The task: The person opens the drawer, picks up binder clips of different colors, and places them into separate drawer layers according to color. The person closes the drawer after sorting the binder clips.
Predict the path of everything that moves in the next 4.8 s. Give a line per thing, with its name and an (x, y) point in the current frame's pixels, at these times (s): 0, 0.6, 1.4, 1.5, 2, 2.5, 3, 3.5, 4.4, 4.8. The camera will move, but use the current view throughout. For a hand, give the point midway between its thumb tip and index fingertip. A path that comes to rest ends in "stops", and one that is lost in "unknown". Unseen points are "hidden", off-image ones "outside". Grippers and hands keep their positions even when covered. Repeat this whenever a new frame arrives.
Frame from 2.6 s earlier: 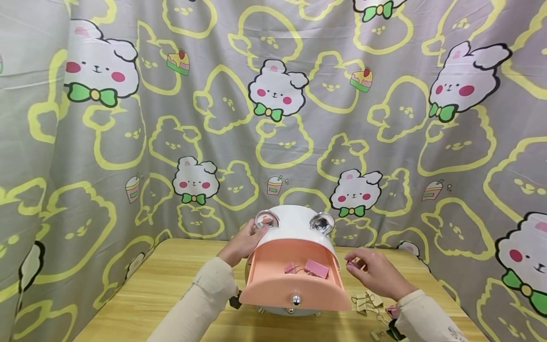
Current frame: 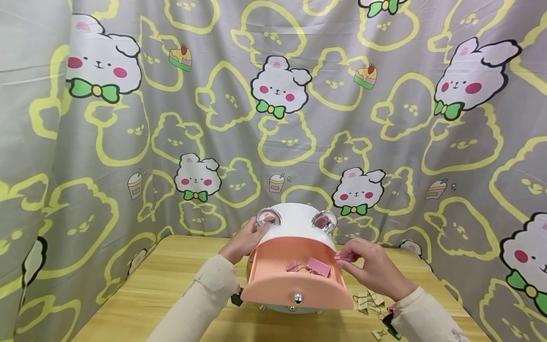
small pink binder clip: (344, 257) (338, 259) (330, 261) (329, 262) (326, 264) (322, 267) (320, 267) (318, 266) (322, 270) (322, 270)
right hand: (341, 265) (335, 267) (333, 270) (332, 270) (329, 272) (325, 275) (323, 275) (322, 274) (331, 266) (343, 261)

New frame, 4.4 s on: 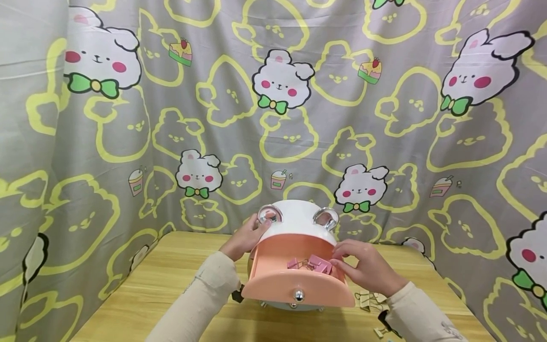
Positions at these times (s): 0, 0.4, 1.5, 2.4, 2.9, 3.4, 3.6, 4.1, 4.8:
right hand: (333, 265) (345, 260) (377, 266) (389, 297) (390, 301) (389, 302) (388, 304) (387, 302) (394, 300)

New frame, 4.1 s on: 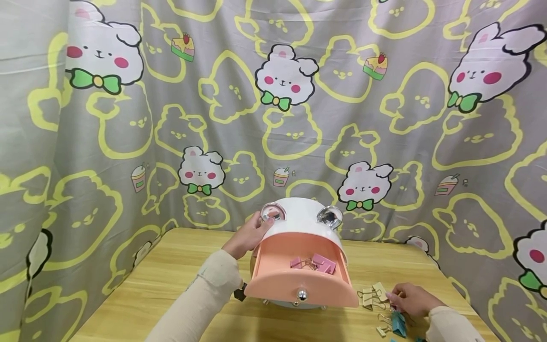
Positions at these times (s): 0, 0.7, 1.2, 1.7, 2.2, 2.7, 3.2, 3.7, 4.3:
large pink binder clip: (394, 299) (398, 303) (399, 302) (397, 297) (394, 289) (388, 282) (385, 278) (381, 273) (376, 265)
right hand: (390, 302) (397, 300) (401, 299) (401, 289) (399, 287) (393, 279) (389, 275) (386, 269) (380, 261)

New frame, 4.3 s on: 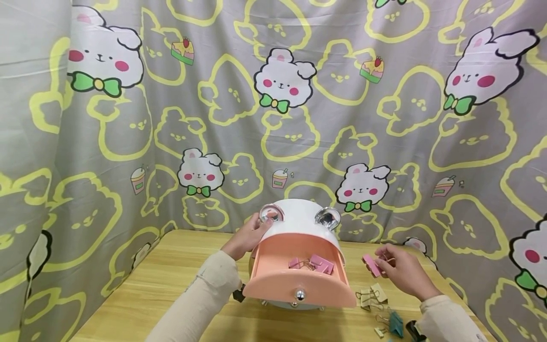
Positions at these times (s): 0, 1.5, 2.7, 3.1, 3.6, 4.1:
large pink binder clip: (373, 265) (362, 252) (343, 248) (335, 248) (327, 250) (319, 250)
right hand: (377, 262) (368, 247) (347, 245) (340, 244) (330, 245) (324, 244)

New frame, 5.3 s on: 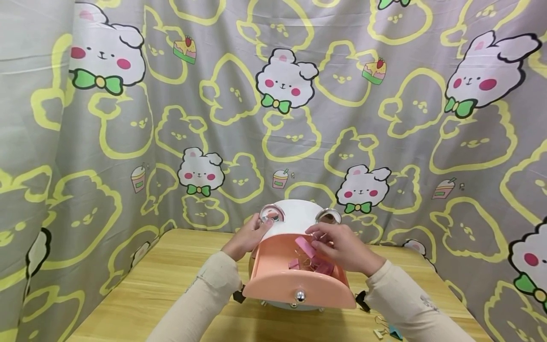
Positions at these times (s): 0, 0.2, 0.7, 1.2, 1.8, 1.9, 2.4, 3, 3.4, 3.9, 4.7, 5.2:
pink drawer with silver knob: (300, 276) (300, 276) (300, 276) (300, 276) (300, 275) (300, 276) (300, 272) (299, 255) (299, 251) stops
left hand: (272, 221) (272, 221) (270, 221) (257, 222) (260, 259) (261, 259) (265, 258) (268, 251) (265, 251) (262, 249) (260, 245) (277, 237)
right hand: (310, 242) (309, 243) (317, 244) (345, 239) (347, 259) (345, 262) (342, 264) (340, 254) (339, 251) (340, 253) (344, 256) (312, 281)

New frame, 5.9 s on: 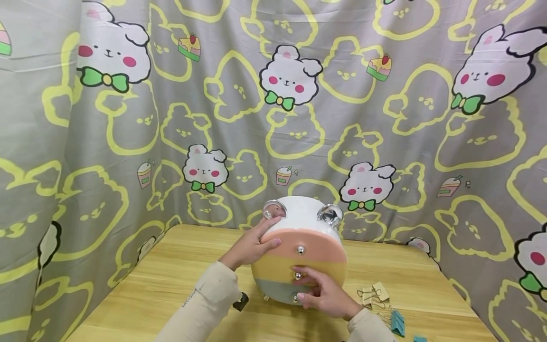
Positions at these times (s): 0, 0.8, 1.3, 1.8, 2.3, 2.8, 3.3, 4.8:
yellow drawer with silver knob: (298, 274) (299, 276) (300, 282) (300, 291) (300, 297) stops
right hand: (296, 283) (294, 287) (295, 302) (297, 320) (298, 336) (298, 335) (303, 339) (363, 274)

